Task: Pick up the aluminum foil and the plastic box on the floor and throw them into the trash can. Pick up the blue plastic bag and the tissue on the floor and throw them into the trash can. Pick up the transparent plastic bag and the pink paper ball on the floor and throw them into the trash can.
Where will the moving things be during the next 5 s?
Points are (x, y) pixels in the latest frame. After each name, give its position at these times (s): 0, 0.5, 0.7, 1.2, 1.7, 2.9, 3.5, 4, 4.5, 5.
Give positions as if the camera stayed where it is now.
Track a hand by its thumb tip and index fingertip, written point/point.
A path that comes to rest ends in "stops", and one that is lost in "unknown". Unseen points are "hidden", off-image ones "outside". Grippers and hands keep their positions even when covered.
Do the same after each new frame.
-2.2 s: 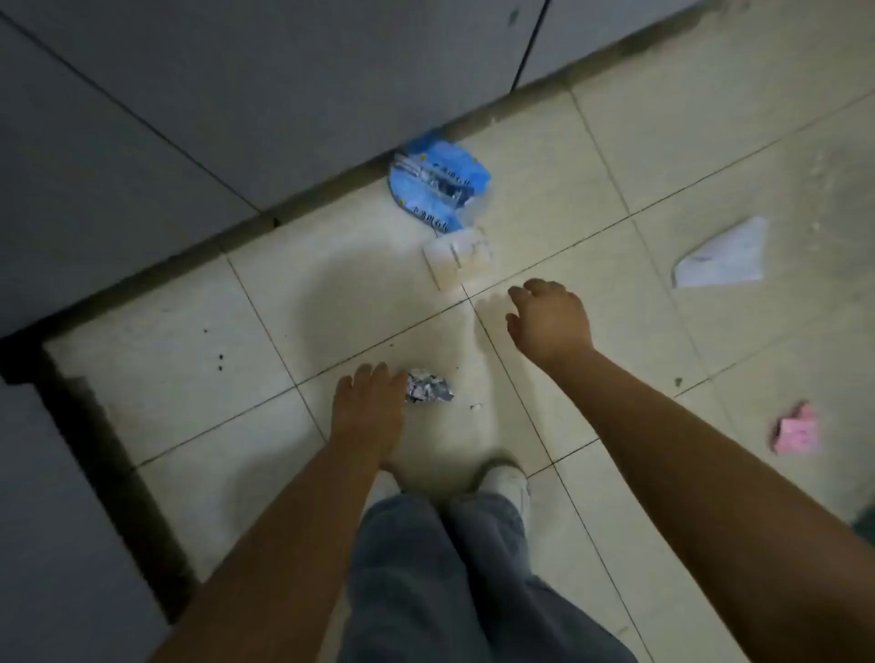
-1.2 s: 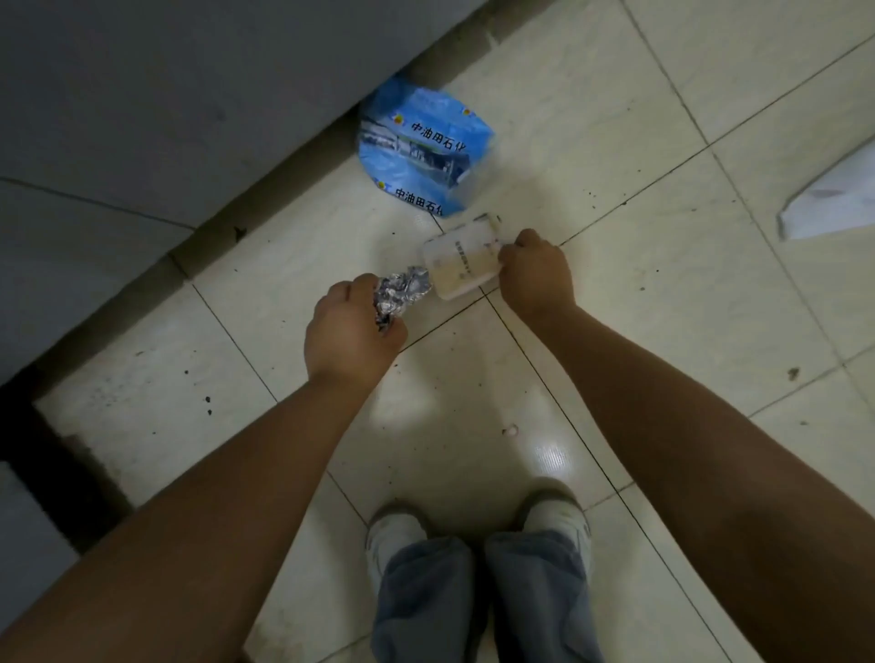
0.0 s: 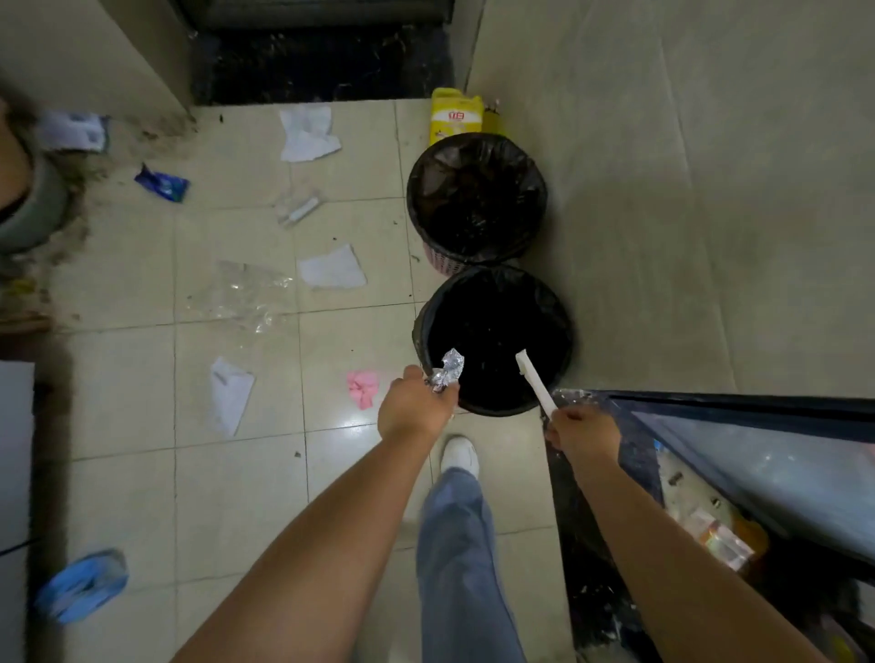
crumpled aluminum foil: (446, 369) (475, 316) hidden hidden hidden hidden hidden hidden hidden hidden
small flat plastic box: (535, 381) (493, 341) (493, 341) (493, 341) (493, 341) (493, 341) (493, 341) (493, 341) (493, 341) hidden
light blue printed plastic bag: (82, 585) (82, 585) (82, 585) (82, 585) (82, 585) (94, 587) (152, 480) (345, 340) (470, 321) (486, 343)
long folded white tissue: (230, 394) (230, 394) (230, 394) (230, 394) (230, 394) (202, 479) (239, 460) (408, 356) (504, 379) (494, 377)
left hand: (452, 381)/(423, 379) (429, 353)/(415, 334) (320, 371)/(302, 346) outside (96, 563)/(87, 554) (118, 575)/(102, 579) (79, 523)/(85, 517) (253, 371)/(262, 367) (479, 326)/(464, 304) (338, 299)/(334, 270)
right hand: (554, 420)/(547, 428) (494, 371)/(504, 359) (396, 348)/(407, 310) (57, 494)/(76, 447) (173, 457)/(185, 430) (162, 526)/(172, 512) (177, 478)/(183, 474) (363, 402)/(375, 394) (515, 367)/(517, 358) (428, 342)/(446, 331)

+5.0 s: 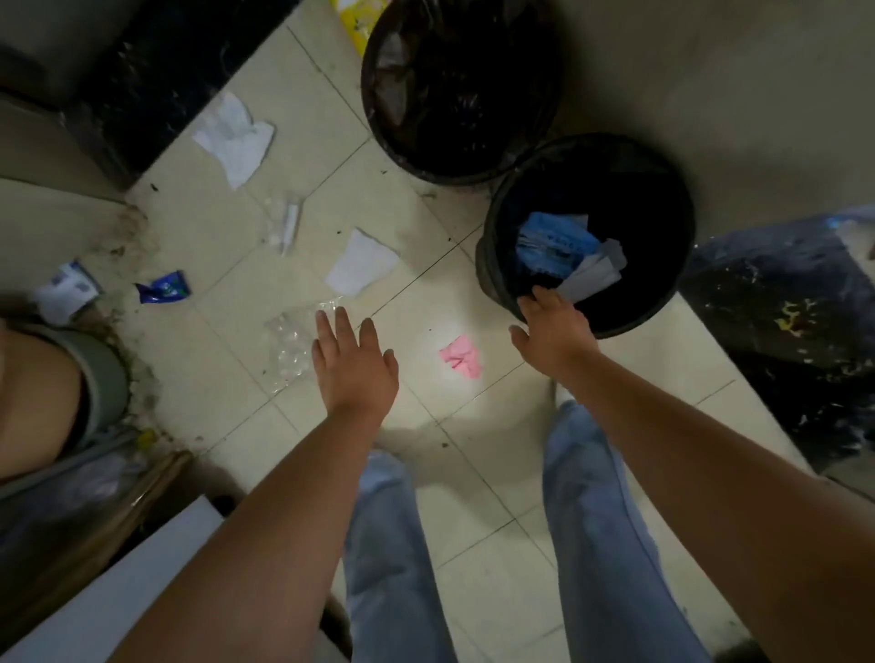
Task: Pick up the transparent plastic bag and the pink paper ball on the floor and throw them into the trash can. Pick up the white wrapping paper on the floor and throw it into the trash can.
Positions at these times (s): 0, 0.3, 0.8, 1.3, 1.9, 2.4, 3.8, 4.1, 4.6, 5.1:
transparent plastic bag: (297, 344) (297, 344) (297, 344) (317, 322) (330, 291) (583, 241) (571, 246) stops
pink paper ball: (461, 357) (461, 357) (461, 357) (454, 357) (405, 301) (698, 309) (557, 266) (571, 268) stops
left hand: (385, 346)/(358, 313) (257, 376)/(241, 342) (318, 365)/(314, 334) (321, 341)/(330, 335) (231, 322)/(264, 311) (496, 238)/(516, 249) (482, 254)/(485, 241) (312, 266)/(308, 225) (121, 237)/(128, 214) (256, 247)/(245, 240)
right hand: (512, 323)/(521, 291) (389, 333)/(408, 311) (419, 378)/(431, 357) (444, 367)/(448, 363) (384, 318)/(386, 316) (685, 333)/(679, 336) (542, 266)/(549, 240) (392, 235)/(427, 223) (237, 223)/(253, 204) (326, 251)/(328, 230)

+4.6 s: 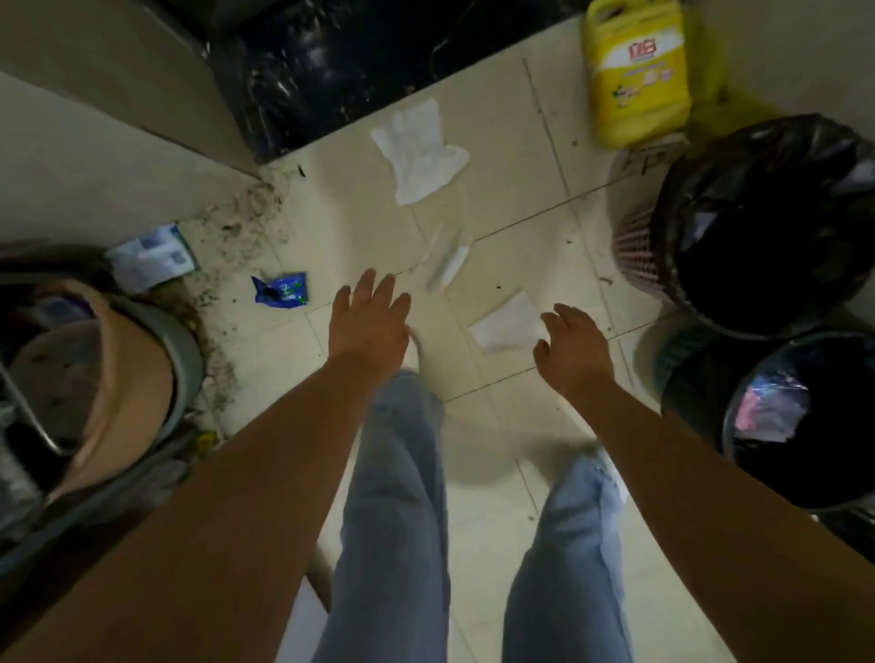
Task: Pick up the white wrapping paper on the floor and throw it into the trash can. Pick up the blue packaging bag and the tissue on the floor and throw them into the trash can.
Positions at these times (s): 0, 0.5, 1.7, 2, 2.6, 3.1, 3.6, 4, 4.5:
clear and white wrapper: (446, 260) (446, 260) (462, 263) (504, 277) outside outside outside hidden hidden
square white paper sheet: (509, 323) (509, 323) (498, 316) (536, 337) outside outside stops
left hand: (405, 318)/(402, 281) (437, 296)/(419, 279) (434, 278)/(427, 281) (478, 284)/(467, 293) outside/(872, 442) (815, 421)/(809, 386) (759, 364)/(756, 311) (539, 378)/(485, 311) (234, 351)/(196, 311)
right hand: (541, 340)/(544, 311) (506, 318)/(508, 293) (524, 312)/(527, 314) (568, 347)/(561, 348) outside outside/(849, 469) (841, 394)/(864, 354) (720, 335)/(707, 228) (352, 247)/(367, 190)

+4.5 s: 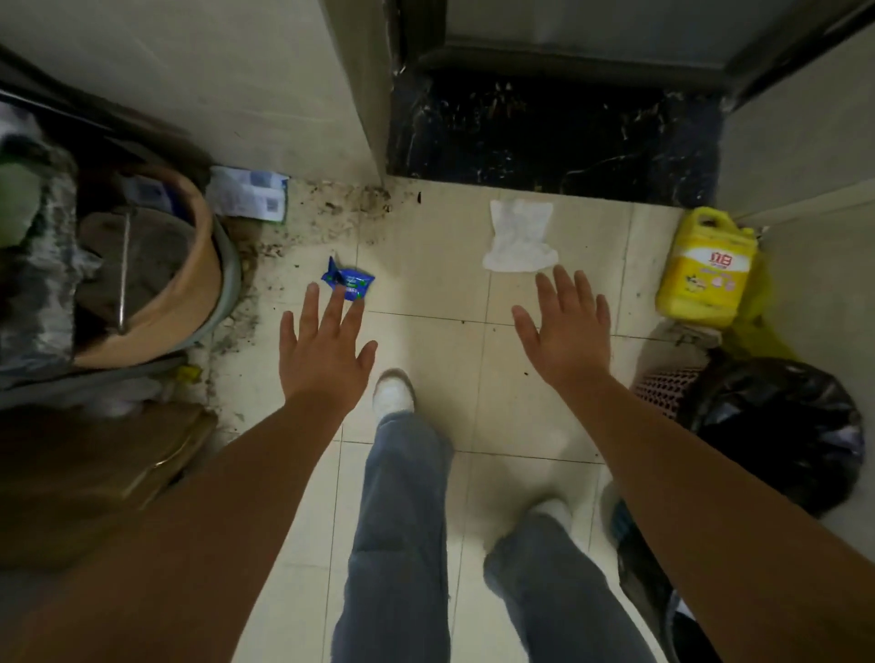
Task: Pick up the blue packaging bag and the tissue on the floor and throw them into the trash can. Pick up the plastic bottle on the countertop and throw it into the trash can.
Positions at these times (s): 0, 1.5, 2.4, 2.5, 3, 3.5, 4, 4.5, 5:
dark blue snack packet: (347, 279) (478, 271) (765, 603) (757, 607) (723, 575) stops
wrinkled white tissue: (521, 235) (537, 276) outside (780, 649) (721, 623) stops
left hand: (370, 334)/(353, 285) (481, 263)/(474, 260) outside/(835, 641) outside/(833, 643) (833, 658)/(850, 617) outside unknown
right hand: (517, 307)/(542, 270) (563, 295)/(559, 304) outside outside outside outside unknown

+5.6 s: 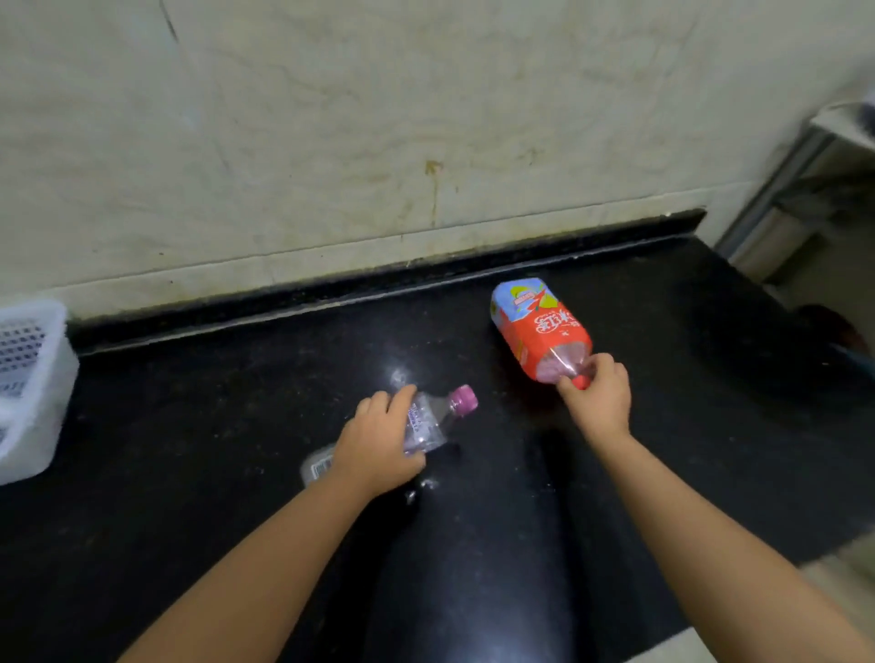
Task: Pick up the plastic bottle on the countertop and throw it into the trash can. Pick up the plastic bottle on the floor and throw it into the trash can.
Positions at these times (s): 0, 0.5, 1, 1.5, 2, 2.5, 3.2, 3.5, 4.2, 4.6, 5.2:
clear bottle with pink cap: (394, 436) outside hidden outside outside outside outside outside outside outside outside
bottle with red label and red cap: (541, 329) outside hidden outside outside stops
left hand: (421, 447)/(411, 381) outside unknown
right hand: (567, 384)/(586, 372) outside unknown

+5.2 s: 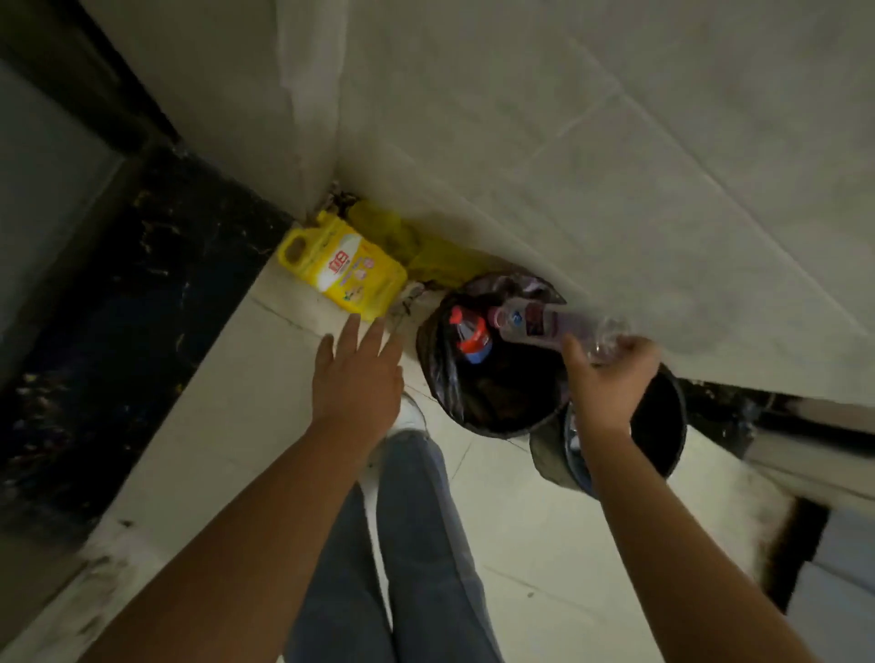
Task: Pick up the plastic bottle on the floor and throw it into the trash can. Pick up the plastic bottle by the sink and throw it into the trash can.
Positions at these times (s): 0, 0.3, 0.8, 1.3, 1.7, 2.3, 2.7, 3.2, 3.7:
clear bottle with pink cap: (558, 327) (603, 419) hidden hidden hidden hidden hidden hidden hidden
left hand: (400, 356)/(400, 317) (537, 391)/(548, 340) outside outside outside outside outside unknown
right hand: (561, 337)/(604, 342) (589, 448)/(615, 425) outside unknown

